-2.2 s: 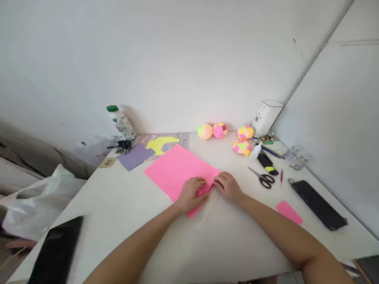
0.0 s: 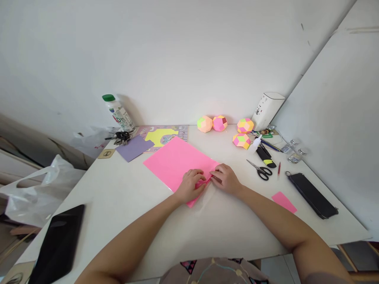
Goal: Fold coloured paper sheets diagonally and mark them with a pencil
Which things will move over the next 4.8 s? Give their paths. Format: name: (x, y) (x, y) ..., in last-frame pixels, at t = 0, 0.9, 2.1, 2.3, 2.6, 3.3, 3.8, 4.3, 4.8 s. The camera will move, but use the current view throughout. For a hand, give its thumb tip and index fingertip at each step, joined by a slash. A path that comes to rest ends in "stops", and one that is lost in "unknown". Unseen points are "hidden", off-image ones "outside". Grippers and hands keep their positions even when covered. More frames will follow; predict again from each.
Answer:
pack of coloured paper in clear sleeve: (179, 166) (178, 166) (180, 167) (181, 167) (182, 165) (187, 165) (180, 165) (173, 163) (166, 164)
pink paper sheet: hidden hidden (183, 169) (186, 171) (198, 178) (214, 192) (209, 192) (205, 188) (235, 191)
left hand: (203, 183)/(205, 181) (203, 183)/(207, 182) (199, 183)/(204, 181) (196, 184)/(204, 178) (196, 183)/(205, 177) (212, 194)/(215, 179) (211, 191)/(210, 175) (194, 174)/(184, 157) (175, 162)/(166, 155)
right hand: (212, 176)/(209, 175) (213, 176)/(209, 177) (214, 180)/(214, 185) (216, 181)/(217, 186) (235, 188)/(235, 194) (245, 211)/(238, 212) (242, 210)/(231, 209) (237, 203)/(225, 202) (278, 213)/(267, 205)

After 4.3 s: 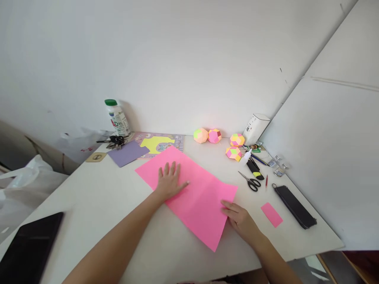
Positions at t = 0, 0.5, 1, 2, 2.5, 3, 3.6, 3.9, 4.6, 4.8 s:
pack of coloured paper in clear sleeve: (168, 171) (160, 172) (159, 170) (158, 170) (166, 169) stops
pink paper sheet: (198, 197) (227, 200) (236, 200) (230, 184) (234, 195) stops
left hand: (188, 182)/(179, 166) (170, 170)/(160, 162) (193, 189)/(187, 175) (190, 189)/(185, 187) (191, 184)/(187, 188) (196, 189)/(194, 187) (192, 183)/(186, 187) (192, 182)/(185, 188) (192, 183)/(186, 190) (192, 183)/(187, 191)
right hand: (230, 211)/(218, 210) (266, 220)/(256, 213) (262, 228)/(253, 221) (251, 214)/(246, 214) (210, 184)/(209, 189) (197, 183)/(197, 184) (195, 184)/(197, 182) (195, 184)/(198, 183) (195, 183)/(200, 181) (195, 184)/(200, 181)

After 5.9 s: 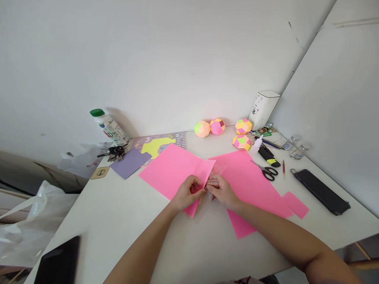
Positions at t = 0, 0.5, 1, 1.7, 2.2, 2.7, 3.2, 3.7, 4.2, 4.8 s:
left hand: (203, 190)/(199, 187) (203, 189)/(201, 187) (198, 187)/(199, 183) (205, 189)/(201, 188) (202, 189)/(201, 188) (202, 192)/(202, 196) (201, 192)/(203, 198) (202, 195)/(204, 201) (204, 197)/(206, 188) (211, 200)/(203, 185)
right hand: (206, 187)/(208, 181) (207, 187)/(208, 180) (209, 185)/(214, 172) (208, 187)/(214, 170) (212, 183)/(219, 166) (207, 189)/(205, 195) (208, 190)/(206, 195) (208, 188)/(209, 194) stops

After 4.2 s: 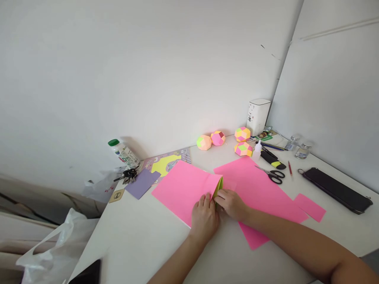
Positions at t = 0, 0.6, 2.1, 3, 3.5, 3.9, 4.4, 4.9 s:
pack of coloured paper in clear sleeve: (184, 189) (184, 188) (179, 189) (173, 184) (171, 183) (170, 181) (172, 186) (173, 186)
lime green paper sheet: (218, 188) (216, 192) (211, 190) (210, 196) (247, 204) (253, 199) (258, 194) (258, 194)
left hand: (212, 209)/(214, 199) (219, 210)/(210, 196) (213, 208)/(204, 195) (209, 194)/(200, 186) (204, 190)/(198, 186) (199, 189)/(195, 185) (204, 197)/(201, 194) (201, 195)/(199, 191)
right hand: (217, 197)/(218, 204) (220, 198)/(219, 206) (219, 196)/(218, 204) (217, 194)/(216, 202) (281, 216)/(265, 215) unknown

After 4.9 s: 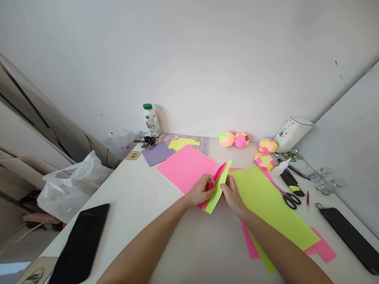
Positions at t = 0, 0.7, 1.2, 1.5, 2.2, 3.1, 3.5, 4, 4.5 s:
right hand: (220, 184)/(221, 178) (223, 188)/(226, 169) (219, 187)/(213, 188) (217, 187)/(212, 185) (217, 187)/(212, 186) (219, 189)/(219, 185) stops

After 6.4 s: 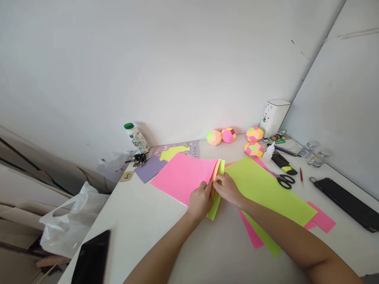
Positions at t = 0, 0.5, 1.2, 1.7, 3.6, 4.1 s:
pack of coloured paper in clear sleeve: (184, 178) (187, 176) (188, 178) (188, 177) (183, 184) (196, 194)
orange paper sheet: (216, 171) (215, 171) (217, 179) (217, 179) (275, 200) (281, 201)
left hand: (209, 189)/(213, 189) (206, 190)/(209, 188) (210, 191)/(213, 185) (206, 192)/(210, 183) (200, 191)/(207, 184) (224, 199)/(222, 187)
right hand: (216, 182)/(218, 186) (218, 180)/(221, 185) (220, 183)/(223, 189) (219, 182)/(224, 188) (316, 212)/(332, 236) (225, 189)/(229, 182)

